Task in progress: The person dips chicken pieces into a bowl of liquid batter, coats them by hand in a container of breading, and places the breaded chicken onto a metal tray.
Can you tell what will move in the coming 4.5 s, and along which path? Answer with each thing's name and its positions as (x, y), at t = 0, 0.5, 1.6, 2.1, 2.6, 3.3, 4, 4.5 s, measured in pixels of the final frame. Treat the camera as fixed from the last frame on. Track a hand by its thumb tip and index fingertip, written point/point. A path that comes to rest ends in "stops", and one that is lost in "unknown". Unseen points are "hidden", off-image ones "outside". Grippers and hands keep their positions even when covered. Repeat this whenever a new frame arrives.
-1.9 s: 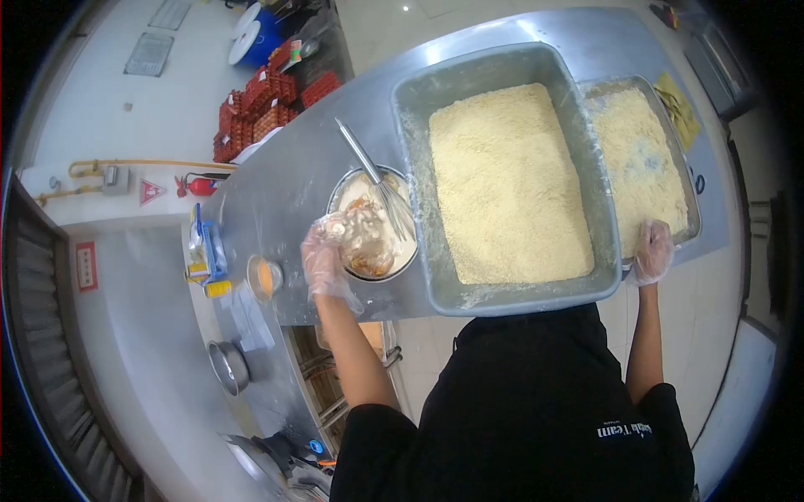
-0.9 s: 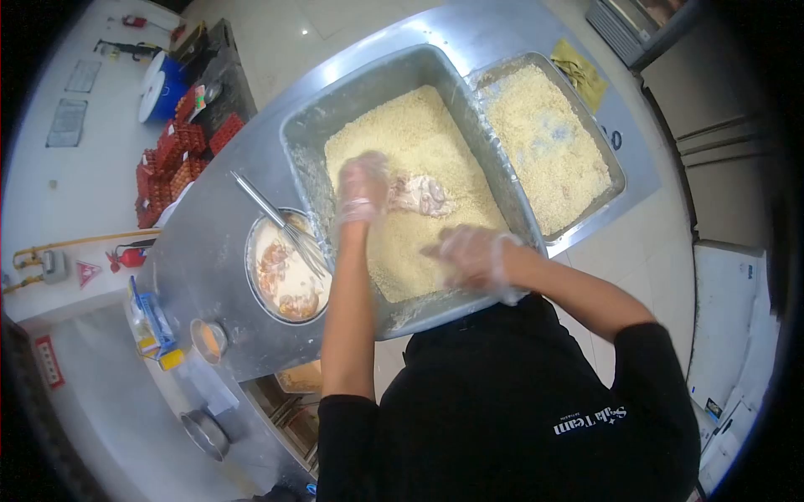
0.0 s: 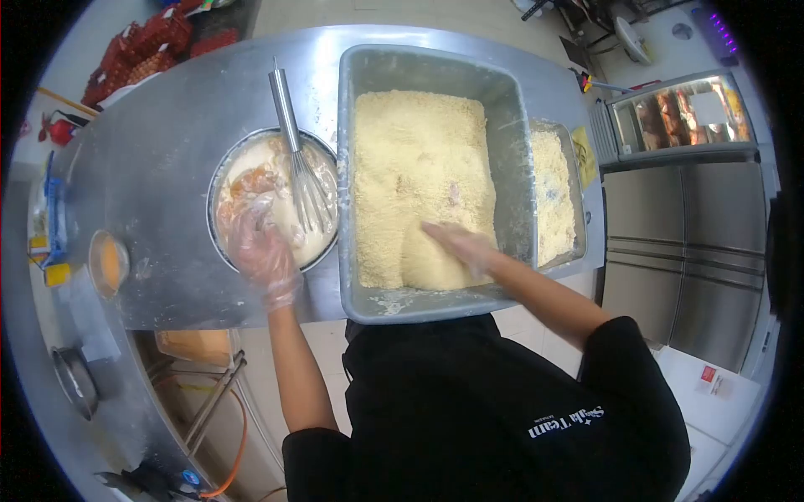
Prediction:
chicken piece: (431, 192) hidden (441, 222) (439, 215) (437, 208) (426, 179) (437, 179) (446, 178)
right hand: (425, 240)/(429, 231) (438, 175)/(436, 167) (453, 198)/(454, 181) (388, 214)/(398, 170) (452, 219)/(444, 187) (428, 203)/(413, 207) (386, 185)/(398, 146) (445, 184)/(446, 154)

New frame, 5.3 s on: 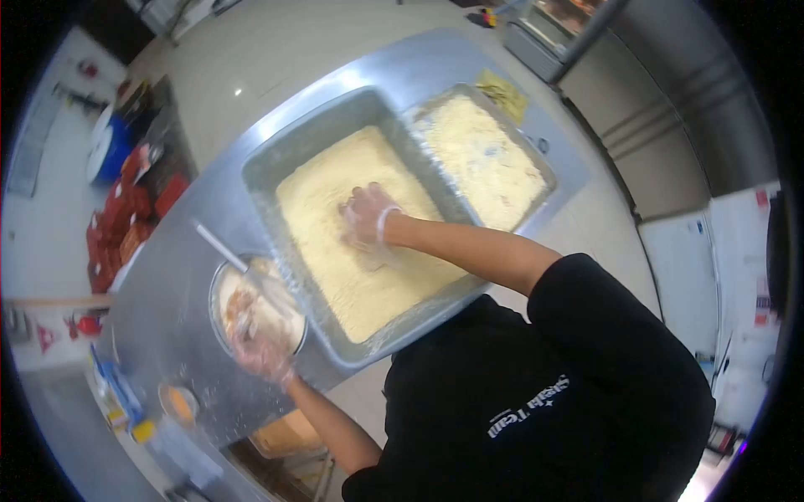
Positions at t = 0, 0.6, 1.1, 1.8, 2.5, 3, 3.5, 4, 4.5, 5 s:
chicken piece: (359, 226) (475, 122) (478, 182) hidden hidden hidden hidden hidden hidden hidden
chicken piece: hidden hidden hidden hidden hidden (234, 316) (242, 317) (245, 309) (252, 308) (244, 310)
left hand: (252, 326)/(243, 314) (273, 318)/(254, 293) (272, 349)/(268, 333) (263, 348)/(254, 326) (258, 334)/(252, 320) (222, 325)/(221, 317) (220, 322)/(225, 309) (243, 318)/(231, 303) (250, 323)/(245, 298) (240, 321)/(238, 306)
right hand: (344, 244)/(348, 214) (468, 137)/(472, 116) (480, 174)/(484, 163) (464, 161)/(463, 139) (418, 173)/(408, 179) (402, 201)/(401, 203) stops

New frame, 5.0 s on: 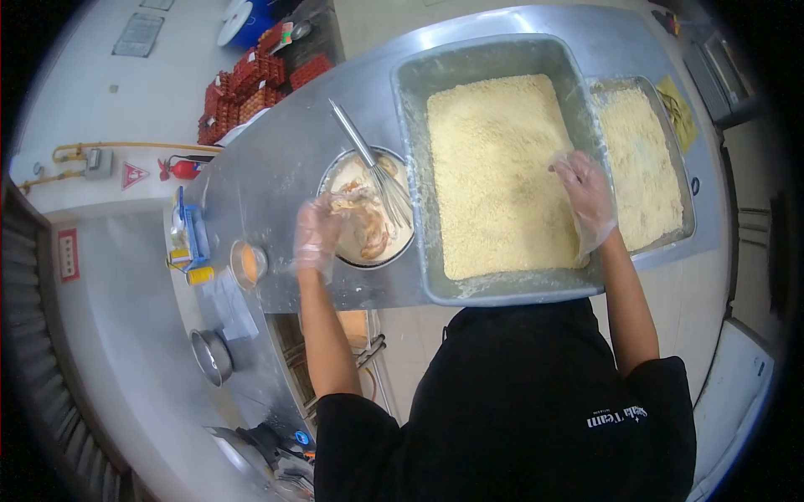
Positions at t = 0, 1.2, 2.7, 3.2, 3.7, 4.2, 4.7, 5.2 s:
chicken piece: (354, 203) (330, 206) (518, 179) hidden hidden hidden hidden (518, 186)
left hand: (347, 213)/(350, 197) (313, 200)/(311, 182) (434, 142)/(435, 127) (357, 236)/(356, 224) (364, 237)/(357, 224) stops
right hand: (557, 165)/(557, 169) (558, 168)/(562, 177) (500, 223)/(506, 232) (502, 157)/(498, 154) (502, 238)/(497, 204) (496, 186)/(482, 165) (483, 164)/(512, 157) (520, 173)/(528, 151)

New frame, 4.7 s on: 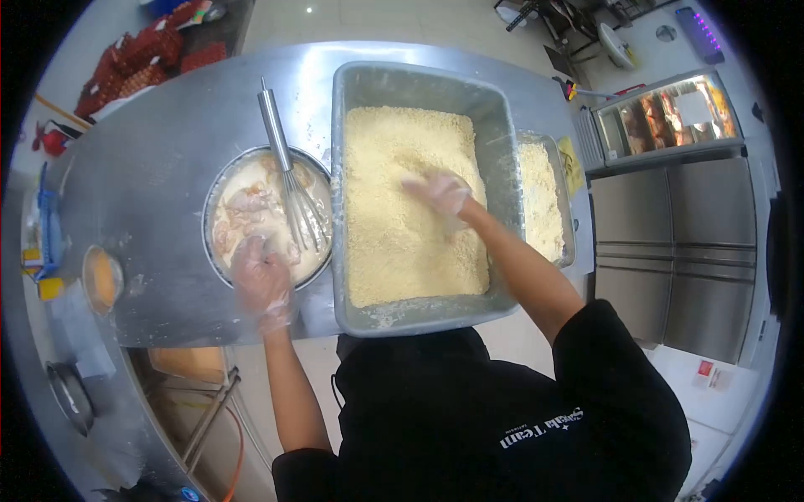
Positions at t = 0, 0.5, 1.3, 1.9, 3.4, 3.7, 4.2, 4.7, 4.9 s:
chicken piece: hidden (445, 216) (431, 192) (421, 176) (421, 191) (423, 193) (427, 198) (431, 203) (475, 186)
left hand: (267, 256)/(261, 239) (268, 252)/(263, 234) (265, 258)/(261, 249) (267, 244)/(265, 244) (274, 241)/(271, 242) (270, 243)/(265, 239) (267, 243)/(262, 234) (280, 245)/(283, 238) (306, 241)/(312, 233)
right hand: (406, 190)/(426, 187) (452, 204)/(456, 184) (392, 177)/(397, 171) (413, 159)/(416, 158) (381, 257)/(375, 231) (425, 183)/(423, 164) (388, 182)/(402, 152) (421, 209)/(434, 198) (481, 186)/(485, 187)

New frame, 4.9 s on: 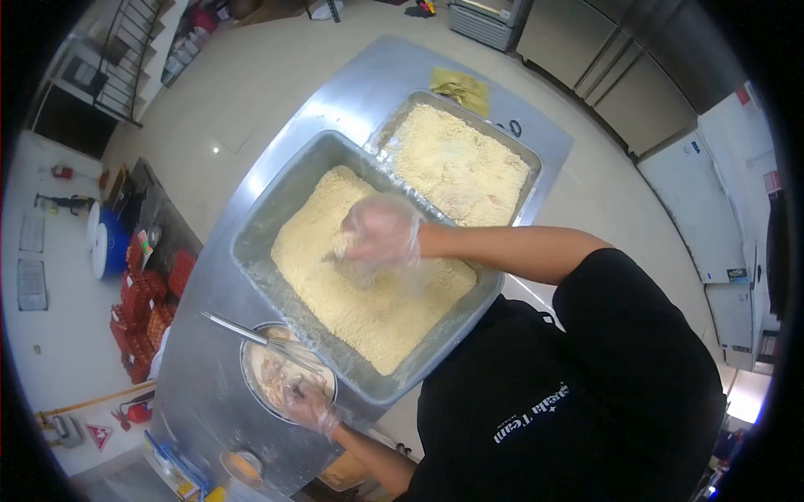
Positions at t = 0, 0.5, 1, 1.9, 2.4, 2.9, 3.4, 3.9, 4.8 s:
chicken piece: (352, 254) (443, 121) (431, 175) (437, 169) hidden hidden hidden hidden hidden
left hand: (299, 381)/(299, 374) (306, 379)/(303, 372) (307, 386)/(299, 379) (303, 409)/(294, 397) (278, 392)/(273, 384) (290, 383)/(284, 376) (274, 393)/(259, 380) (269, 381)/(253, 370) (304, 380)/(292, 366)
right hand: (347, 258)/(362, 243) (444, 115)/(447, 112) (444, 149)/(444, 154) (355, 255)/(358, 249) (354, 246)/(361, 237) (353, 250)/(362, 246) stops

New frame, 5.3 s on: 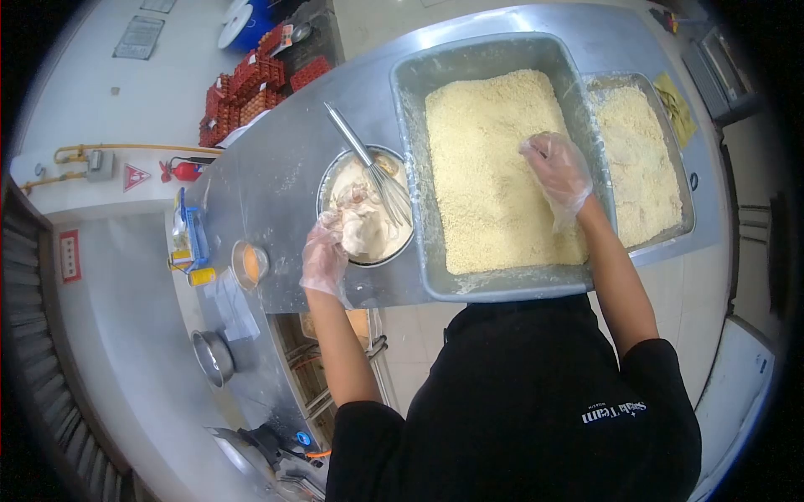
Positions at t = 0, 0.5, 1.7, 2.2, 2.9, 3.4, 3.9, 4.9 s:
chicken piece: (357, 231) (347, 231) (513, 183) (511, 184) hidden hidden (499, 151) hidden
left hand: (339, 229)/(338, 210) (336, 238)/(331, 209) (496, 165)/(509, 148) (399, 152)/(391, 124) (367, 229)/(358, 214) stops
right hand: (528, 146)/(539, 159) (532, 143)/(543, 157) (556, 132)/(555, 150) (493, 235)/(488, 228) (480, 197)/(478, 168) (497, 154)/(518, 146) (504, 174)/(508, 147) (488, 162)/(478, 140)

